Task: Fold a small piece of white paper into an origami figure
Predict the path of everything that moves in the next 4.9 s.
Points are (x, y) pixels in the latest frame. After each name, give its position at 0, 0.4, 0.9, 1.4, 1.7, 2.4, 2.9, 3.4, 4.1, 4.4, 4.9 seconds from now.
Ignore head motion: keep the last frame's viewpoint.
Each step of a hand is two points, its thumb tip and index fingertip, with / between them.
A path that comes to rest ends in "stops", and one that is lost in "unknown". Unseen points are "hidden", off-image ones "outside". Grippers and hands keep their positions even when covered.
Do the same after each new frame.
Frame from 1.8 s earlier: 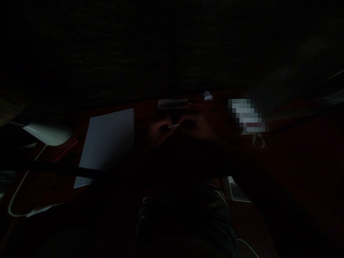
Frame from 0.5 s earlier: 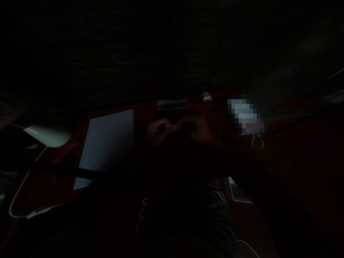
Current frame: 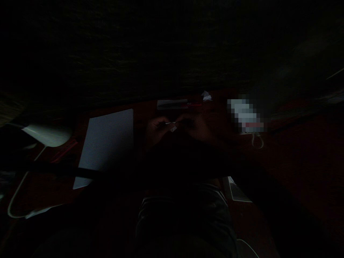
small white origami paper: (173, 127) (173, 127) (173, 129) (175, 132) (174, 123) (176, 121) (177, 126) (170, 122) (173, 123) (176, 121) (176, 119)
left hand: (175, 123)/(169, 128) (175, 123)/(169, 129) (176, 129)/(171, 134) (178, 127)/(170, 133) (180, 125)/(174, 125) (178, 125)/(173, 124) (179, 126)/(176, 123) (176, 124)/(168, 125) (177, 124)/(173, 129) (175, 122)/(173, 118) (177, 124)/(172, 119)

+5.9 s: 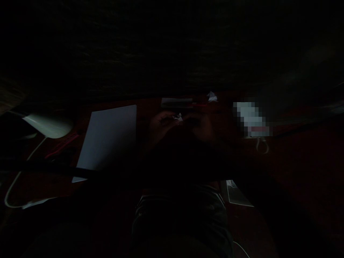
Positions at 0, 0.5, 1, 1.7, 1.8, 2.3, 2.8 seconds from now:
small white origami paper: (178, 118) (179, 120) (179, 121) (179, 125) (179, 125) (179, 120) (186, 130)
left hand: (180, 121)/(176, 118) (182, 123)/(176, 122) (181, 122)/(177, 120) (183, 125)/(177, 128) (184, 126)/(175, 129) (178, 120)/(175, 119) (179, 132)/(185, 131)
right hand: (179, 123)/(180, 124) (180, 120)/(181, 124) (179, 122)/(180, 124) (180, 124)/(180, 127) (180, 125)/(179, 127) (179, 121)/(181, 123) (188, 125)/(185, 127)

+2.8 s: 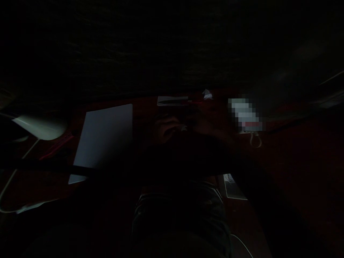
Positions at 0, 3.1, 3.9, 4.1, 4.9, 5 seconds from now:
small white origami paper: (183, 128) (181, 128) (174, 125) stops
left hand: (176, 130)/(182, 128) (177, 131)/(178, 129) (167, 126)/(181, 121) (167, 126)/(178, 120) (170, 128)/(177, 120) (171, 128)/(177, 120)

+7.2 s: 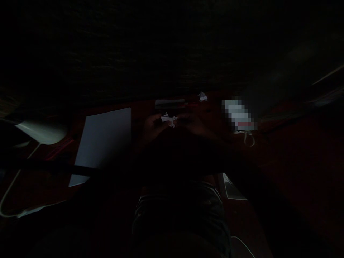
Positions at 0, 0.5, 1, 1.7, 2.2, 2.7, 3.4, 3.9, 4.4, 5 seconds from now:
small white origami paper: (170, 120) (170, 119) (170, 123) (168, 122) (170, 127) (173, 123) (174, 122) (171, 125) stops
left hand: (171, 123)/(167, 120) (167, 118)/(165, 118) (169, 122)/(164, 123) (167, 118)/(165, 120) (170, 121)/(169, 123) (163, 122)/(169, 118) (163, 130)/(167, 129) (164, 130)/(168, 126) (160, 129)/(164, 131) (164, 127)/(163, 129)

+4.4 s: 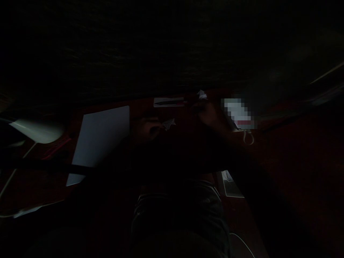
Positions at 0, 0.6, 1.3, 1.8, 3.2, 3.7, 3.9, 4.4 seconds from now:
right hand: (194, 111)/(188, 111) (174, 125)/(168, 123) (172, 126)/(166, 125) (170, 127)/(166, 126) (191, 109)/(186, 109) (190, 110)/(186, 111) (191, 110)/(186, 111) (178, 121)/(177, 123)

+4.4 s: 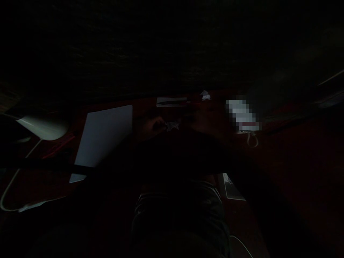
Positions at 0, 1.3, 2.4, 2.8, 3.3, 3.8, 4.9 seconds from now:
small white origami paper: (173, 126) (173, 123) (169, 120) (169, 121) (170, 123) (175, 119) (173, 127)
left hand: (165, 127)/(163, 125) (175, 127)/(170, 126) (171, 119)/(167, 119) (172, 120)/(168, 119) (170, 116)/(168, 119) (166, 112)/(164, 119) (172, 126)/(167, 120)
right hand: (180, 122)/(180, 123) (173, 120)/(176, 123) (173, 128)/(173, 126) (173, 126)/(172, 125) (172, 125)/(173, 124) (176, 119)/(177, 121) (172, 123)/(172, 121)

